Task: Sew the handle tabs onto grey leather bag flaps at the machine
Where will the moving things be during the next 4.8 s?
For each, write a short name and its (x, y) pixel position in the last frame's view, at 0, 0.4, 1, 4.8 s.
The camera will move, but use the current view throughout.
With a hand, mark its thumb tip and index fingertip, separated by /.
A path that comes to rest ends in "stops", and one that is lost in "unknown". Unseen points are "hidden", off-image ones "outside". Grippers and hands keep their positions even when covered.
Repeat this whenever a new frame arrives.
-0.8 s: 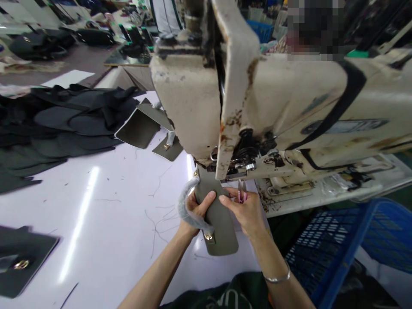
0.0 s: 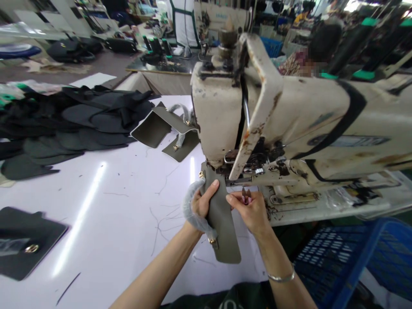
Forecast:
grey leather flap with wrapped handle: (220, 215) (222, 209) (220, 199) (198, 183)
pink-handled thread snips: (246, 197) (247, 193) (246, 187) (233, 188)
left hand: (219, 180)/(221, 183) (218, 177)/(216, 178) (217, 172)/(217, 170) (214, 159)/(213, 158)
right hand: (228, 196)/(227, 205) (228, 191)/(228, 200) (227, 180)/(226, 186) (220, 179)/(216, 191)

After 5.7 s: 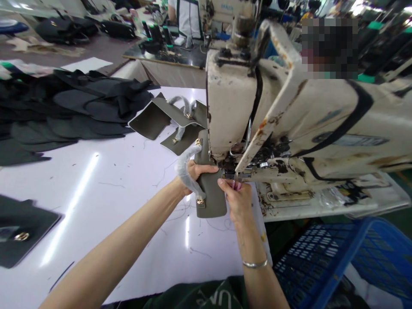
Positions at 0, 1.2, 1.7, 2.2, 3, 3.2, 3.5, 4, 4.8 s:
pink-handled thread snips: (236, 184) (235, 180) (236, 181) (236, 182) (236, 182) (235, 185) (232, 189) (245, 179) (251, 177)
left hand: (220, 168)/(220, 159) (219, 166)/(218, 162) (218, 166)/(218, 163) (219, 166)/(218, 163) (218, 166)/(218, 163) (218, 167)/(217, 164) (217, 169)/(218, 163) (218, 171)/(213, 168) (220, 170)/(209, 168)
right hand: (219, 179)/(219, 185) (220, 175)/(220, 185) (220, 175)/(226, 189) (219, 176)/(221, 184) (220, 176)/(219, 185) (221, 178)/(218, 186) (220, 181)/(221, 197) (230, 179)/(238, 190) (234, 175)/(239, 181)

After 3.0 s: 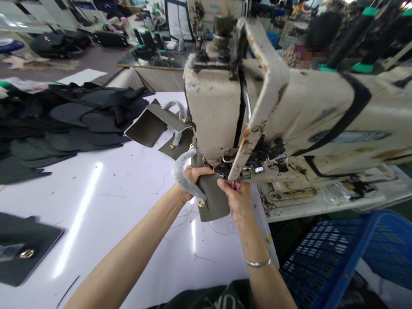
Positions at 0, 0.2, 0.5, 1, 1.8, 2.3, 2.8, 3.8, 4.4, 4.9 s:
grey leather flap with wrapped handle: (208, 184) (208, 184) (206, 184) (206, 186) (210, 185) (208, 182) (206, 178) (205, 175) (203, 171) (204, 170)
pink-handled thread snips: (236, 185) (235, 188) (232, 193) (245, 181) (250, 179) (247, 182) (244, 184) (237, 189) (237, 186) (242, 199)
left hand: (216, 170)/(216, 167) (216, 171)/(215, 168) (215, 173)/(216, 167) (217, 175)/(212, 172) (218, 174)/(208, 172) (220, 173)/(209, 167) (221, 174)/(217, 169) (215, 168)/(214, 163) (214, 161)/(215, 158) (213, 163)/(213, 157)
right hand: (218, 180)/(219, 189) (219, 182)/(218, 191) (219, 186)/(221, 202) (229, 183)/(238, 194) (233, 178)/(238, 184) (231, 179)/(235, 187) (229, 179)/(230, 186) (224, 184)/(233, 200) (222, 178)/(234, 194) (229, 191)/(218, 203)

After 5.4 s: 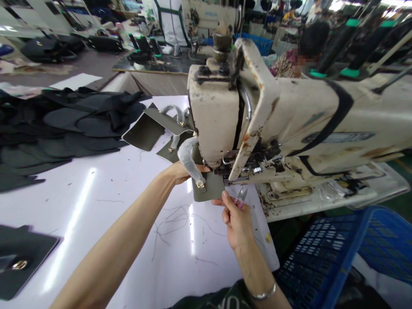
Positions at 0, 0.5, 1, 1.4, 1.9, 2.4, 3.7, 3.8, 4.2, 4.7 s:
grey leather flap with wrapped handle: (203, 172) (202, 171) (201, 167) (201, 170) (199, 163) (196, 162) (182, 189) (183, 191) (186, 198) (183, 199)
pink-handled thread snips: (241, 199) (240, 201) (240, 201) (241, 198) (235, 190) (228, 190) (232, 189) (234, 190) (237, 189) (239, 191)
left hand: (211, 172)/(212, 164) (213, 171)/(214, 164) (214, 171)/(211, 164) (214, 167)/(212, 163) (212, 159)/(207, 158) (212, 159)/(207, 156) (197, 184)/(194, 185) (198, 187)/(195, 187) (204, 205)/(210, 223) (214, 192)/(213, 175)
right hand: (223, 192)/(220, 203) (221, 190)/(216, 201) (221, 190)/(217, 201) (221, 187)/(216, 199) (218, 180)/(214, 190) (215, 177)/(207, 190) (220, 184)/(219, 194) (220, 185)/(220, 195) (222, 184)/(223, 195) (222, 185)/(224, 197)

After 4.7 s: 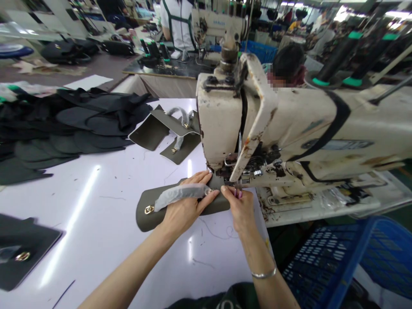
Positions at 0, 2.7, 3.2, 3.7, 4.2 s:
grey leather flap with wrapped handle: (183, 199) (178, 184) (175, 193) (205, 228) (222, 223)
pink-handled thread snips: (239, 193) (226, 189) (225, 189) (231, 190) (236, 187)
right hand: (223, 187)/(224, 199) (218, 178)/(210, 190) (217, 176)/(207, 185) (219, 181)/(219, 195) (221, 180)/(222, 193)

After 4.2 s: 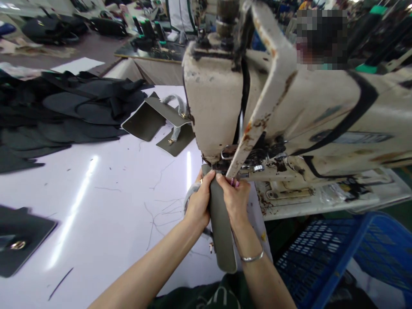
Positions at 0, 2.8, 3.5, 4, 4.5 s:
grey leather flap with wrapped handle: (219, 219) hidden hidden (185, 161) (185, 161)
grey leather flap with wrapped handle: hidden hidden (389, 300) (258, 257) (171, 230)
pink-handled thread snips: (234, 182) hidden outside (285, 299) hidden

